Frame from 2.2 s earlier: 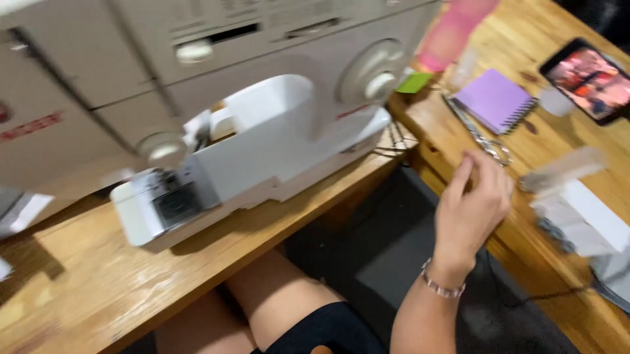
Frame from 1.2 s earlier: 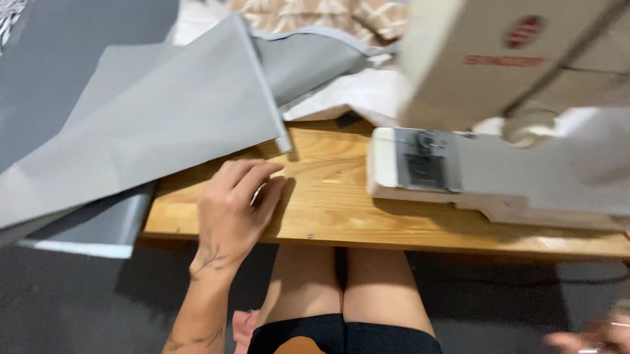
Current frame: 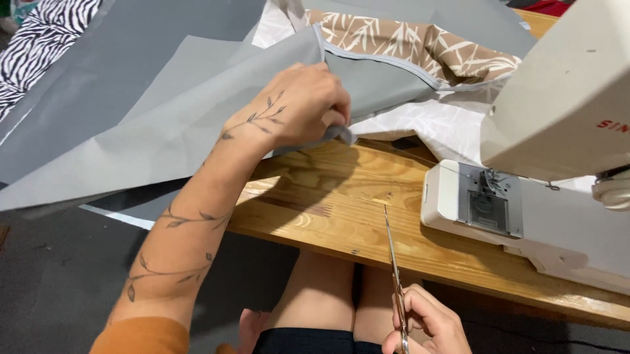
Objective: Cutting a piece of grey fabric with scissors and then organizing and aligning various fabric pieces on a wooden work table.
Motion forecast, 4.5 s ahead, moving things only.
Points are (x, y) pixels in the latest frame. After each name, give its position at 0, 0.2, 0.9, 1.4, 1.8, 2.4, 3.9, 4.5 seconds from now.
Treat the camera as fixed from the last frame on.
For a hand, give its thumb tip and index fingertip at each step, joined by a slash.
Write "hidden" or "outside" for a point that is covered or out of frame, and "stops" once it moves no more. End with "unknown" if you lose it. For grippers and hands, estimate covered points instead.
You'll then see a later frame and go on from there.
metal scissors: (397, 285) (380, 280) (314, 231) (307, 236) (325, 239) (403, 245) (397, 297) (403, 283)
square grey fabric panel: (182, 123) (176, 125) (202, 141) (201, 144) (207, 142) (230, 177) (194, 174) (187, 169)
left hand: (337, 115)/(336, 128) (328, 99)/(327, 101) (285, 177)/(306, 182) (287, 192)/(299, 199) (265, 204)/(273, 211) (186, 287)/(161, 236) (355, 227)/(354, 227) (348, 246)/(351, 235)
right hand: (380, 337)/(403, 334) (363, 327)/(381, 328) (314, 293)/(305, 283) (308, 293)/(301, 285) (321, 313)/(314, 293) (394, 307)/(374, 297) (405, 341)/outside (422, 316)/(440, 336)

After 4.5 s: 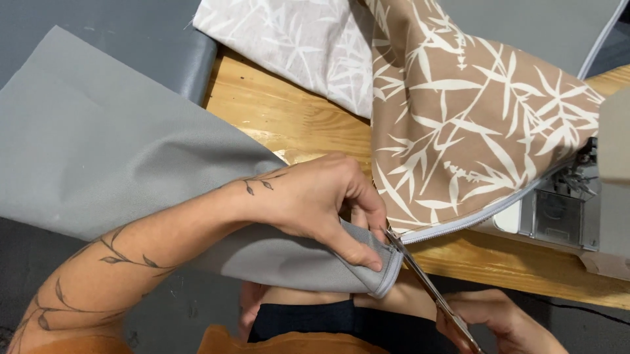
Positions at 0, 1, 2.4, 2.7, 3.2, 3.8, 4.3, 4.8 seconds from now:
metal scissors: (435, 295) (499, 328) (442, 339) (439, 287) (451, 256) (424, 246) (430, 254) (407, 250)
square grey fabric panel: (148, 162) (92, 189) stops
brown leaf-print fabric: (443, 108) (481, 72) (268, 91) (286, 77) (277, 68) (236, 88) (217, 78) (222, 72)
left hand: (377, 271)/(377, 249) (426, 84)/(436, 99) (417, 156)/(434, 143) (386, 190)/(390, 180) (367, 201)/(372, 199) (403, 219)/(387, 190) (406, 189)/(396, 188) (402, 203)/(397, 205)
right hand: (467, 349)/(476, 349) outside outside (420, 325)/(433, 334) (442, 295)/(457, 306) (430, 303)/(433, 303) (435, 312)/(429, 319) (406, 320)/(407, 313)

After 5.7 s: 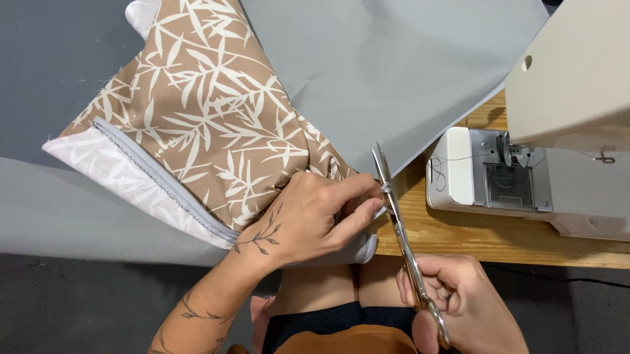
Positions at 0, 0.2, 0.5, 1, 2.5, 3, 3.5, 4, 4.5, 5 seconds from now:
metal scissors: (406, 248) (402, 249) (410, 265) (395, 247) (418, 269) (413, 267) (425, 267) (392, 268) (413, 277) (446, 216)
brown leaf-print fabric: (202, 123) (202, 123) (205, 122) (202, 122) (203, 126) (201, 128) (206, 129) (241, 172) stops
left hand: (374, 202)/(375, 202) (375, 204)/(372, 205) (373, 204)/(371, 207) (368, 206)/(369, 213) (375, 196)/(374, 195) (369, 191)/(366, 196) (371, 189)/(373, 192) (354, 261)/(347, 262) (278, 303)/(284, 308) (175, 348)/(171, 345)
right hand: (431, 305)/(415, 307) (418, 327)/(428, 306) (417, 337)/(454, 315) (389, 328)/(443, 301) (445, 337)/(479, 329) (441, 337)/(478, 330) (451, 325)/(488, 328) (427, 319)/(459, 312) (432, 330)/(447, 331) (389, 191)/(396, 189)

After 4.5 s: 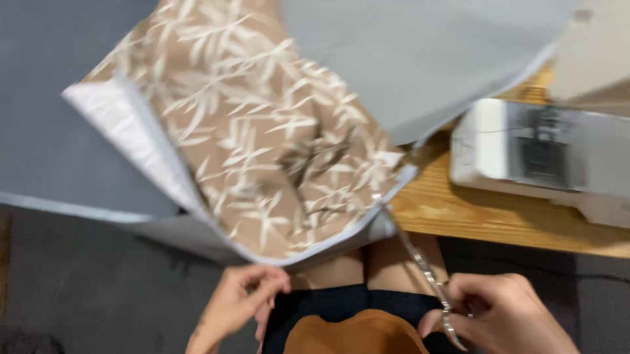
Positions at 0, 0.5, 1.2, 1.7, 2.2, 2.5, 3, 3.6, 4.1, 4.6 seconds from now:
metal scissors: (423, 267) (465, 210) (500, 164) (436, 244) (435, 189) (409, 92) (357, 48) outside outside outside
square grey fabric panel: (197, 241) (197, 241) (197, 241) (283, 269) (265, 298) outside outside (30, 35) (103, 44) outside
left hand: (283, 277)/(288, 283) (178, 308)/(175, 306) (226, 255)/(195, 232) (247, 219)/(243, 240) (248, 258)/(245, 254) outside outside outside outside outside
right hand: (438, 323)/(454, 325) (406, 180)/(413, 179) (384, 137)/(399, 132) (416, 288)/(486, 302) (448, 275)/(447, 280) (398, 194)/(407, 199) (334, 100)/(343, 108) outside outside outside

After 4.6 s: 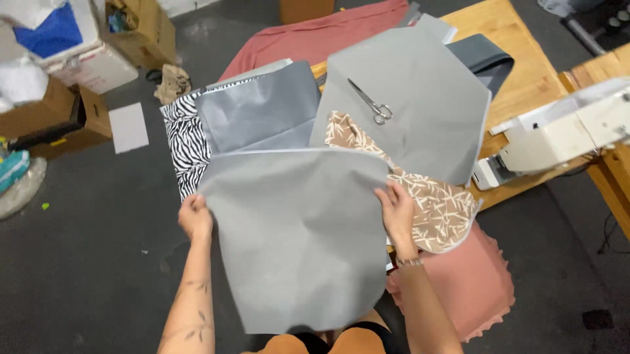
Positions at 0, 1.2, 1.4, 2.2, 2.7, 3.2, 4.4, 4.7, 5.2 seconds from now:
square grey fabric panel: (300, 236) (316, 230) (316, 230) (316, 230) (316, 230) (316, 230) hidden hidden hidden
brown leaf-print fabric: (418, 202) (492, 222) (495, 237) outside (309, 244) (299, 228) (295, 209) (296, 212) (295, 218)
left hand: (198, 198)/(198, 196) (454, 230)/(419, 151) (484, 224)/(478, 215) (251, 340)/(256, 304) (207, 204)/(191, 193) (204, 178)/(200, 183) (240, 163)/(211, 152) (235, 169)/(198, 161) (227, 259)/(218, 256)
right hand: (374, 189)/(384, 182) (496, 207)/(478, 194) (504, 234)/(504, 223) (571, 308)/(564, 302) (388, 147)/(392, 144) (352, 132)/(357, 130) (317, 141)/(330, 117) (320, 141)/(334, 116) (374, 201)/(383, 191)

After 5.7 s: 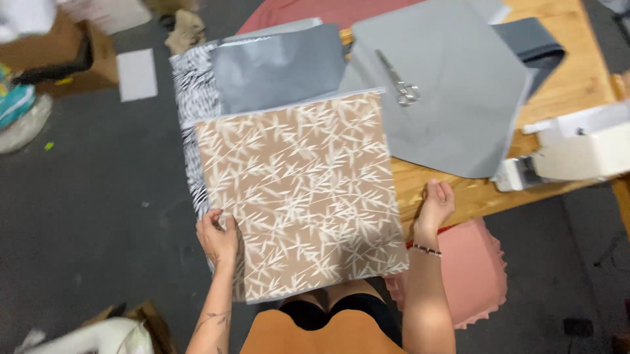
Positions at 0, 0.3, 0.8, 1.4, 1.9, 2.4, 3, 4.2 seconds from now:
metal scissors: (398, 82) (398, 82) (398, 82) (398, 82) (398, 82) (398, 82) (398, 82) (377, 68)
brown leaf-print fabric: (300, 197) (306, 180) stops
grey fabric panel with angled corner: (443, 88) (443, 88) (492, 94) (554, 173) (474, 245) (322, 197) (322, 213) (345, 186)
dark grey fabric strip: (532, 49) (532, 49) (532, 49) (532, 49) (481, 109) (463, 123) stops
left hand: (233, 218)/(224, 213) (326, 202)/(326, 195) (402, 187)/(400, 178) (423, 179)/(424, 189) (285, 172)/(341, 179) (261, 253)/(251, 223) (231, 174)/(233, 182) (364, 123)/(348, 137)
right hand: (430, 182)/(439, 182) (472, 164)/(468, 174) (551, 127)/(542, 129) (575, 271)/(588, 263) (596, 205)/(594, 179) (387, 176)/(394, 163) (389, 204)/(393, 190) (386, 84)/(389, 77)

